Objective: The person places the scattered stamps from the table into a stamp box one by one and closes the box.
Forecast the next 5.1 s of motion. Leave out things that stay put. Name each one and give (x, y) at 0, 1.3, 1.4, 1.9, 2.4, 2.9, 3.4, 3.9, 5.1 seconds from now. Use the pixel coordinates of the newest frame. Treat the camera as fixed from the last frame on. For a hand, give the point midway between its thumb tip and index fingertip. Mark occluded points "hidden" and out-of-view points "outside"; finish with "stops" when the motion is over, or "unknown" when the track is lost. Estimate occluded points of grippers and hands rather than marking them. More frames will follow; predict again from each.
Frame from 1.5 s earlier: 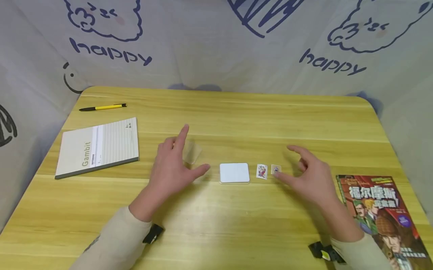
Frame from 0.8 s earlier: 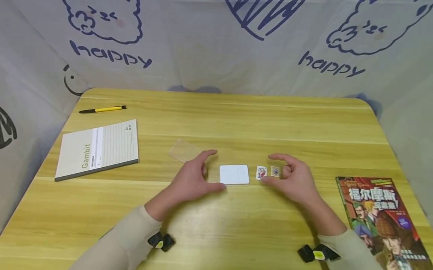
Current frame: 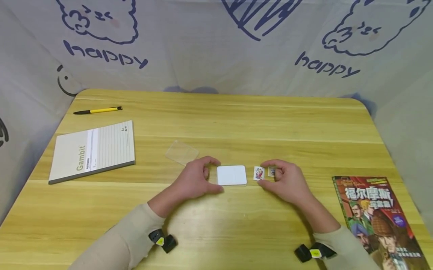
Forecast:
white stamp with red picture: (259, 173) (260, 171) (260, 169) (249, 168) (236, 170) (230, 173) stops
right hand: (256, 173) (257, 171) (257, 170) (247, 168) (234, 170) (228, 173) (227, 174) (228, 174) (264, 171)

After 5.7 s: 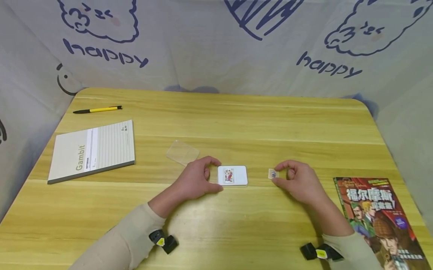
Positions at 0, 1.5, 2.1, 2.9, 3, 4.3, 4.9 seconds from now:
small tan stamp: (273, 174) (246, 175) (242, 175) stops
left hand: (220, 175) (220, 175) (220, 175) (220, 175) (219, 174) (179, 152) (185, 153)
right hand: (269, 173) (243, 174) (239, 173) stops

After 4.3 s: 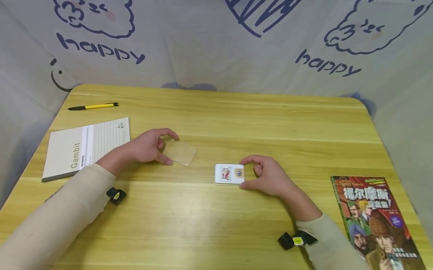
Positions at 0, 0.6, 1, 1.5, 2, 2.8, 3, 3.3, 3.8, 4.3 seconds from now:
clear plastic box lid: (180, 152) (187, 151) (208, 153) (228, 168) (229, 172) stops
left hand: (177, 151) (182, 151) (201, 155) (220, 168) (222, 172) stops

